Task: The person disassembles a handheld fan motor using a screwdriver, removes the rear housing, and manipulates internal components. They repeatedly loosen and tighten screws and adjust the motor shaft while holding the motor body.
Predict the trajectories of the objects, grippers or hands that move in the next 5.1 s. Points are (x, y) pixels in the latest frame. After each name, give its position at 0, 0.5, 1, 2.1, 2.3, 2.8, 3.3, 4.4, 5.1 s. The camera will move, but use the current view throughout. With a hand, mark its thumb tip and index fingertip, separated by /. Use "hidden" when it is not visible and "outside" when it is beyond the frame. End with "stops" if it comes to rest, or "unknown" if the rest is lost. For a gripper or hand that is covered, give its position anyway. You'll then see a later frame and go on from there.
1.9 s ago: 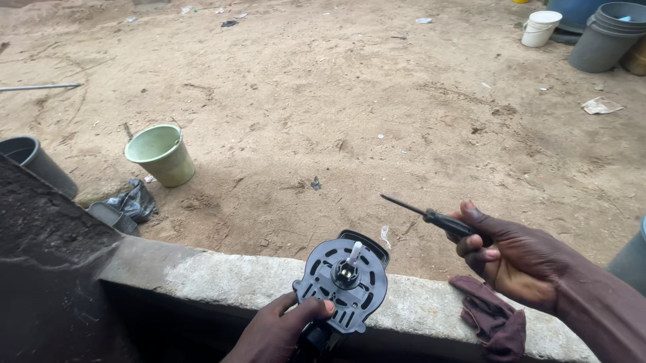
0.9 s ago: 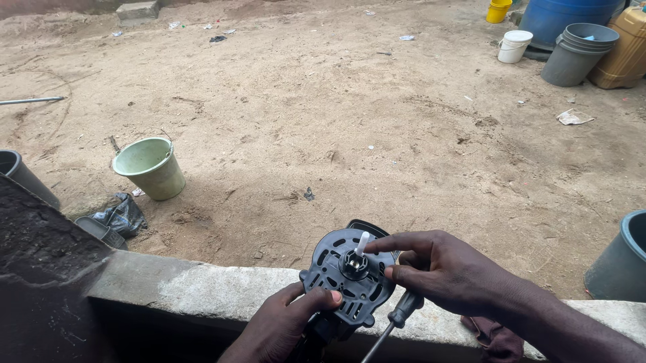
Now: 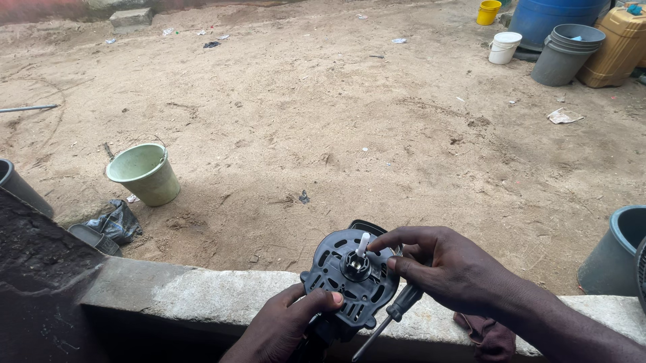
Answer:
black fan motor assembly: (352, 278) (354, 277) (349, 270) (346, 276) (347, 277) (352, 280) (359, 284) (359, 286) (364, 289)
black-handled screwdriver: (398, 309) (400, 314) (403, 273) (388, 215) (390, 215) (395, 222) (391, 232) (395, 229) (402, 229)
left hand: (333, 292)/(331, 303) (336, 289)/(331, 302) (332, 287)/(330, 300) (328, 290)/(329, 303) (329, 292)/(330, 302) (335, 294)/(331, 301) (341, 300)/(330, 302) (342, 301)/(334, 307) (345, 306)/(339, 311)
right hand: (387, 261)/(371, 249) (382, 267)/(369, 251) (403, 227)/(403, 237) (388, 209)/(399, 201) (391, 208)/(401, 201) (383, 213)/(402, 206) (388, 219)/(401, 220) (378, 209)/(399, 204) (395, 206)/(420, 209)

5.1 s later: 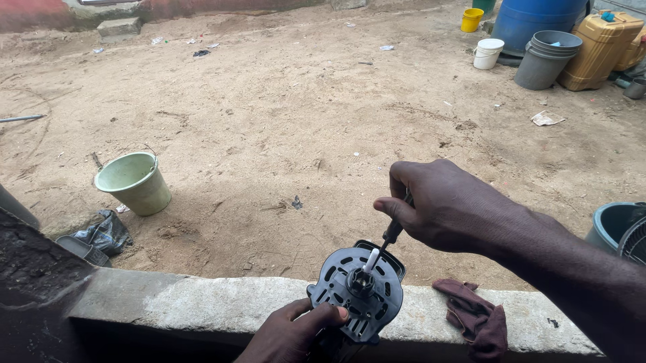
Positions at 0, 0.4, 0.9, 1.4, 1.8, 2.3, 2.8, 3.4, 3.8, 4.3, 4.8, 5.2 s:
black fan motor assembly: (357, 293) (358, 298) (360, 301) (350, 296) (348, 295) (345, 292) (319, 270) (285, 195) (332, 190) (344, 220) (336, 229) (325, 233)
black-handled screwdriver: (393, 232) (391, 242) (392, 245) (389, 246) (384, 243) (392, 249) (403, 223) (472, 305) (414, 283) (435, 274) (431, 270) (437, 240)
left hand: (338, 310)/(333, 316) (339, 315)/(338, 319) (341, 314)/(340, 320) (332, 308)/(333, 322) (330, 308)/(332, 319) (335, 312)/(305, 306) (323, 295)/(264, 275) (309, 215)/(251, 211) (355, 217)/(284, 202) (337, 212)/(286, 218) (342, 227)/(299, 215) (325, 229)/(291, 230)
right hand: (385, 209)/(410, 212) (381, 231)/(392, 227) (386, 235)/(402, 232) (381, 240)/(388, 231) (370, 234)/(373, 222) (397, 232)/(417, 243) (417, 214)/(417, 236) (420, 220)/(411, 236) (365, 188)/(353, 214) (367, 226)/(372, 208) (368, 240)/(361, 217) (425, 222)/(415, 232)

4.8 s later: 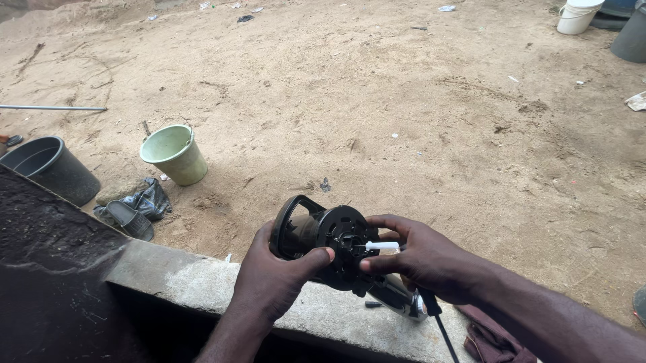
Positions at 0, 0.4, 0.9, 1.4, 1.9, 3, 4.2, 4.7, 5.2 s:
black-handled screwdriver: (432, 306) (452, 262) (392, 218) (381, 230) (382, 233) (380, 231) (386, 232) (380, 231) (389, 230)
left hand: (331, 251)/(295, 226) (314, 250)/(287, 240) (327, 252)/(294, 233) (328, 248)/(297, 235) (329, 250)/(297, 235) (329, 254)/(293, 238) (333, 256)/(290, 241) (331, 258)/(286, 240) (336, 259)/(292, 239)
right hand: (363, 264)/(365, 230) (441, 240)/(429, 249) (405, 210)/(406, 210) (385, 231)/(394, 225) (386, 233)/(394, 227) (377, 215)/(383, 216) (383, 212)/(387, 210) (403, 228)/(419, 239) (391, 212)/(406, 226)

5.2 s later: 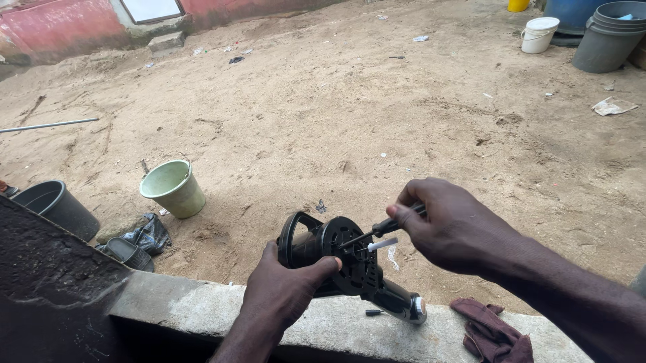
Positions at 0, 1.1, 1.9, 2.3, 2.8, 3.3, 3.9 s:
black fan motor assembly: (335, 256) (332, 261) (333, 262) (334, 263) (333, 266) (330, 268) (326, 271)
black-handled screwdriver: (384, 228) (377, 235) (376, 234) (376, 234) (376, 240) (375, 245) (373, 248)
left hand: (338, 261)/(294, 250) (335, 268)/(290, 260) (338, 269)/(294, 258) (340, 270)/(293, 259) (340, 274)/(294, 263) (335, 278)/(290, 265) (333, 280)/(291, 273)
right hand: (384, 210)/(399, 223) (385, 233)/(397, 233) (372, 226)/(380, 212) (375, 226)/(384, 212) (368, 237)/(366, 209) (371, 244)/(378, 227) (371, 244)/(388, 238)

